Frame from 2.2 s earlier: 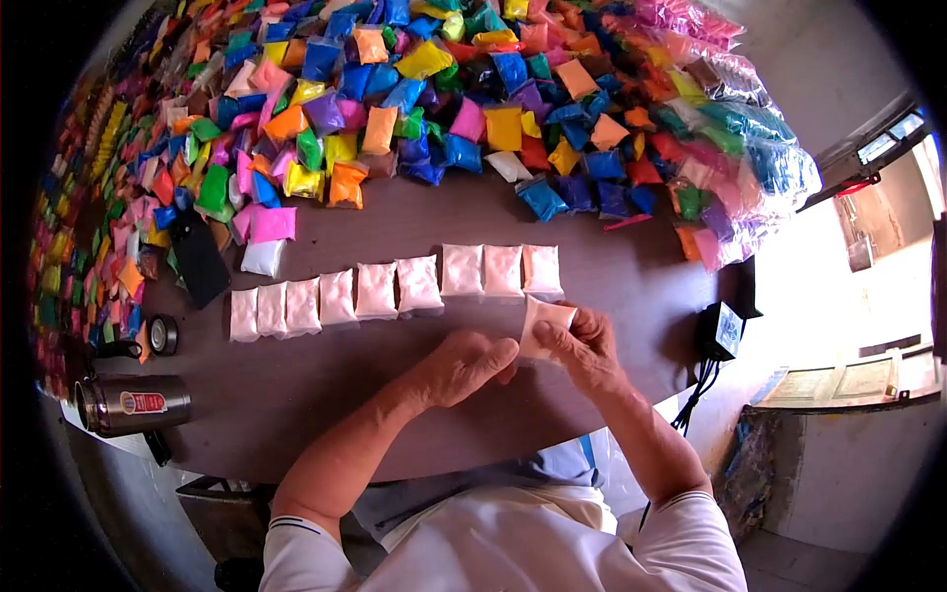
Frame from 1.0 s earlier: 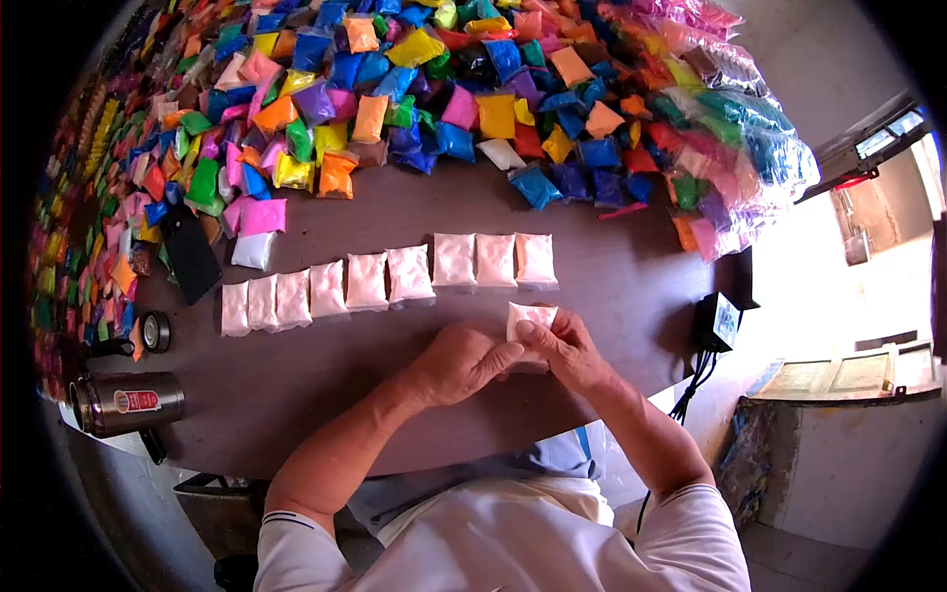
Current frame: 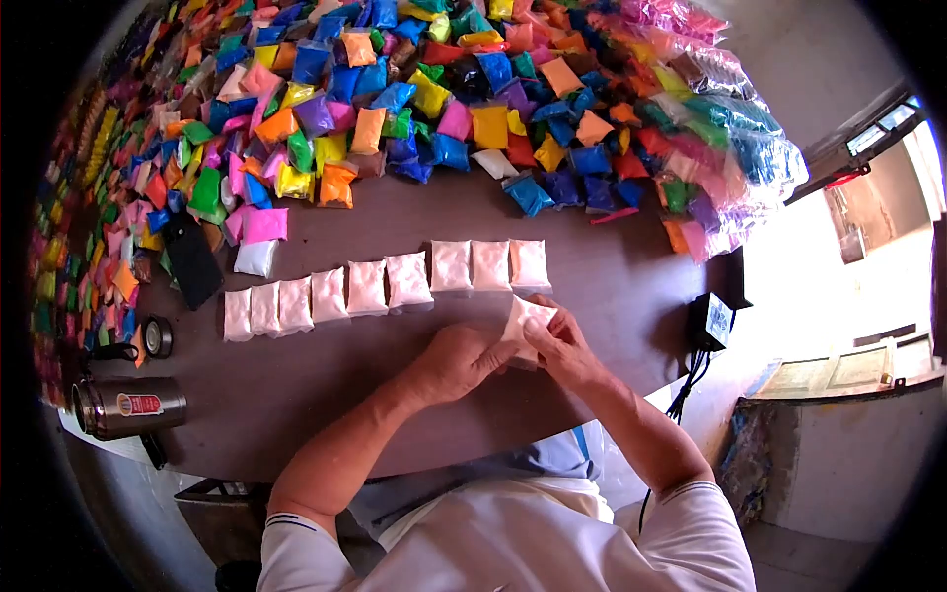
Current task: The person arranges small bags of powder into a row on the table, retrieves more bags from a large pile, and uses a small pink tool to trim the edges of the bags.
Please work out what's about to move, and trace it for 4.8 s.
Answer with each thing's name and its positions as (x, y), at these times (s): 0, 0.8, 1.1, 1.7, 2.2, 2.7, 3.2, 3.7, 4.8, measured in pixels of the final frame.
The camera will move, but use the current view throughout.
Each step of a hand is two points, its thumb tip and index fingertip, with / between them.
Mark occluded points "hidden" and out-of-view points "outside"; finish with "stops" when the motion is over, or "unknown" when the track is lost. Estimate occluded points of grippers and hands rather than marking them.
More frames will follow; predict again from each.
pale pink powder bag: (527, 327) (519, 320) (509, 314) (520, 324) (526, 330) (526, 333) (528, 336) (591, 285) (528, 336)
left hand: (520, 342)/(508, 357) (518, 342)/(504, 356) (517, 341)/(505, 356) (520, 355)/(516, 356) (527, 356)/(520, 359) (527, 365)/(526, 356) stops
right hand: (533, 317)/(510, 331) (529, 335)/(516, 345) (519, 327)/(507, 335) (521, 338)/(507, 340) (533, 329)/(513, 326) (533, 330)/(513, 326) (531, 337)/(513, 329) (594, 275)/(591, 274) (527, 330)/(519, 329)

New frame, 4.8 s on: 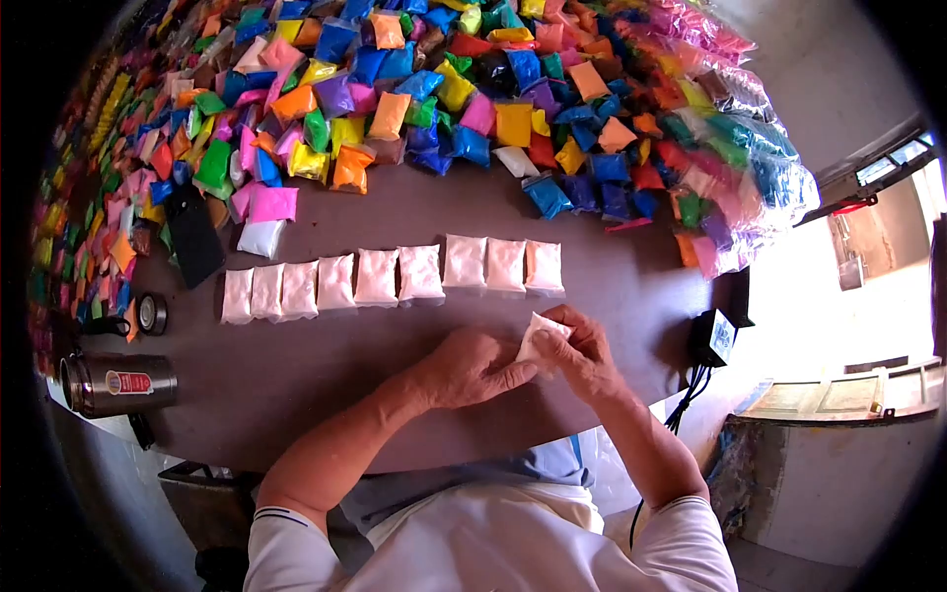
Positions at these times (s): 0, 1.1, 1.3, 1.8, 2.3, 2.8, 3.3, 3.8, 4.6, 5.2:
pale pink powder bag: (542, 340) (551, 344) (560, 347) (558, 352) (552, 353) (561, 350) (545, 353) (529, 359) (602, 274) (579, 265)
left hand: (533, 367)/(529, 363) (532, 352)/(521, 355) (534, 352)/(529, 347) (533, 361)/(518, 360) (529, 360)/(508, 369) (531, 355)/(525, 351) (528, 360)/(517, 349) (532, 369)/(511, 364) (531, 370)/(505, 369) (531, 369)/(505, 369)
right hand: (543, 334)/(532, 332) (532, 352)/(526, 363) (543, 346)/(535, 359) (543, 330)/(525, 343) (557, 320)/(527, 347) (543, 343)/(525, 356) (539, 340)/(524, 342) (546, 331)/(528, 329) (589, 265)/(600, 271) (575, 268)/(594, 253)

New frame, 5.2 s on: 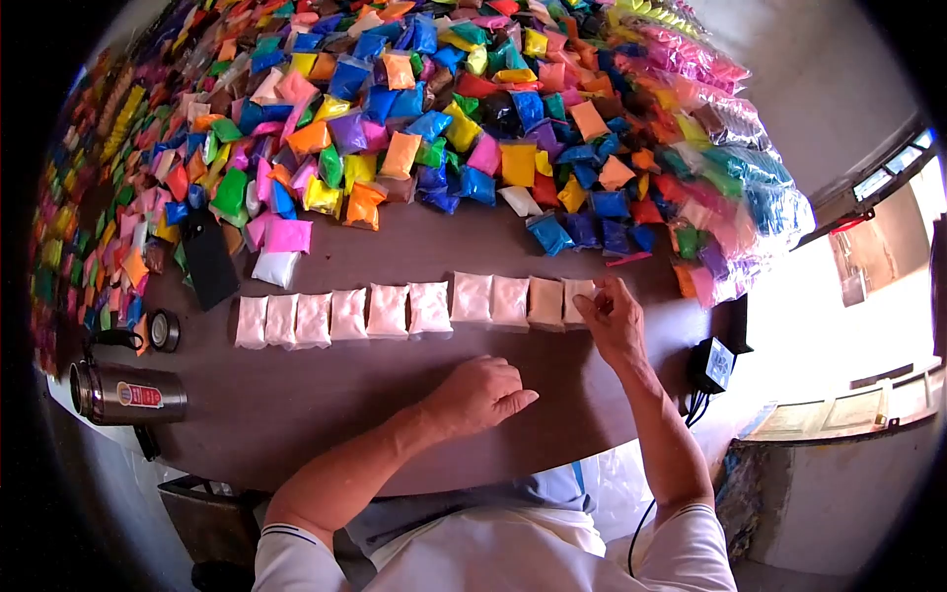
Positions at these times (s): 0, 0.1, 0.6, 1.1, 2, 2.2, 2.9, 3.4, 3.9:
left hand: (534, 399)/(510, 399) (534, 398)/(509, 399) (534, 399)/(504, 399) (528, 398)/(503, 400) (534, 387)/(541, 381) (528, 405)/(546, 390) (517, 391)/(526, 384) (530, 394)/(535, 379) (564, 390)/(557, 388)
right hand: (576, 303)/(594, 288) (578, 300)/(598, 285) (550, 301)/(560, 287) (477, 301)/(475, 287) (338, 315)/(335, 297) (313, 319)/(307, 301) (289, 351)/(277, 323) (280, 223)/(270, 201) (267, 70)/(257, 67)

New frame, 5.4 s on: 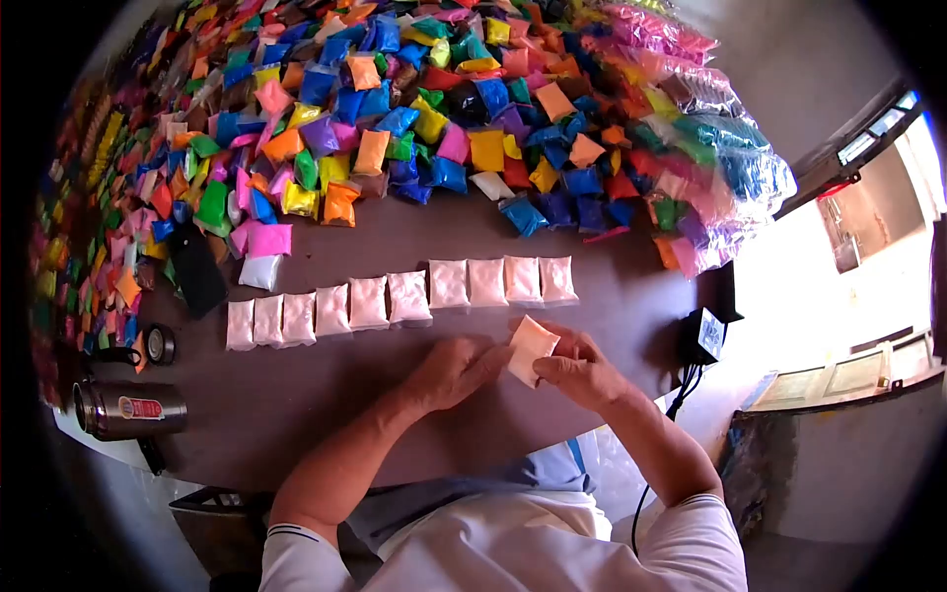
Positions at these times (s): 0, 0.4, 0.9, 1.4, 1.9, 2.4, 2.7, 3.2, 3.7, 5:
pale pink powder bag: (531, 349) (532, 340) (521, 341) (513, 334) (454, 427) (472, 455) (472, 454) (473, 450) (487, 464) (481, 454)
small pink trimming tool: (607, 234) (607, 234) (607, 234) (607, 234) (603, 244) (607, 295) (597, 308) (574, 366) (511, 468) (494, 466)
left hand: (504, 351)/(494, 372) (504, 355)/(506, 362) (515, 360)/(516, 354) (504, 352)/(493, 370) (446, 458)/(459, 478) (471, 483)/(484, 496) (476, 481)/(485, 493) (478, 479)/(485, 490) (491, 489)/(497, 500) (484, 474)/(502, 479)
right hand: (536, 344)/(518, 336) (520, 338)/(508, 327) (510, 341)/(501, 343) (596, 275)/(596, 272) (601, 243)/(606, 239) (604, 310)/(610, 288) (607, 322)/(611, 316) (587, 379)/(587, 376) (536, 450)/(529, 446) (505, 457)/(509, 447)

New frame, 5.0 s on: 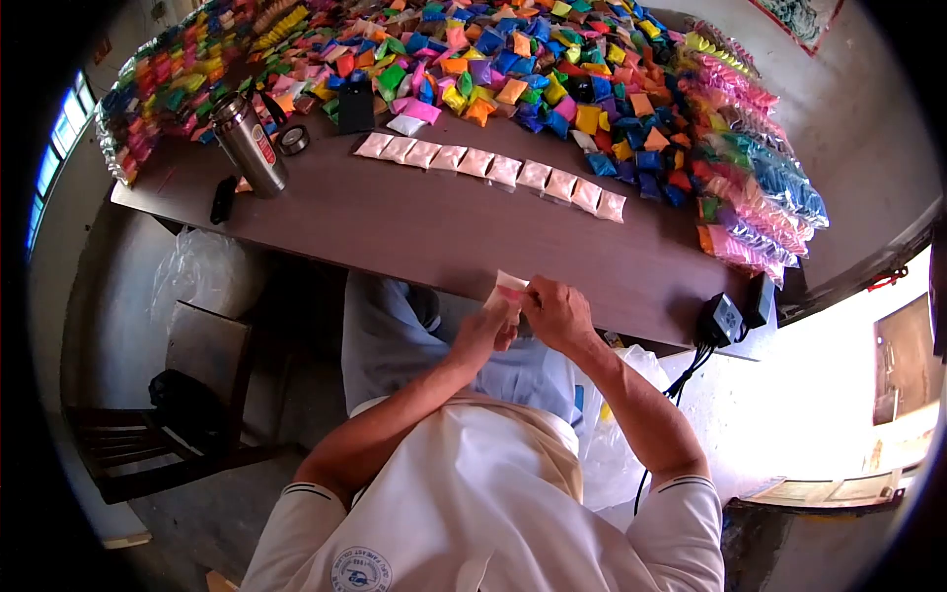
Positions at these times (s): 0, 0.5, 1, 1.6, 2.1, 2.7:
small pink trimming tool: (515, 295) (539, 274) (527, 262) (530, 255) (520, 283) hidden
right hand: (527, 294)/(532, 297) (548, 274)/(555, 274) (534, 263)/(543, 265) (534, 259)/(545, 264) (522, 280)/(534, 284) (513, 282)/(524, 287)

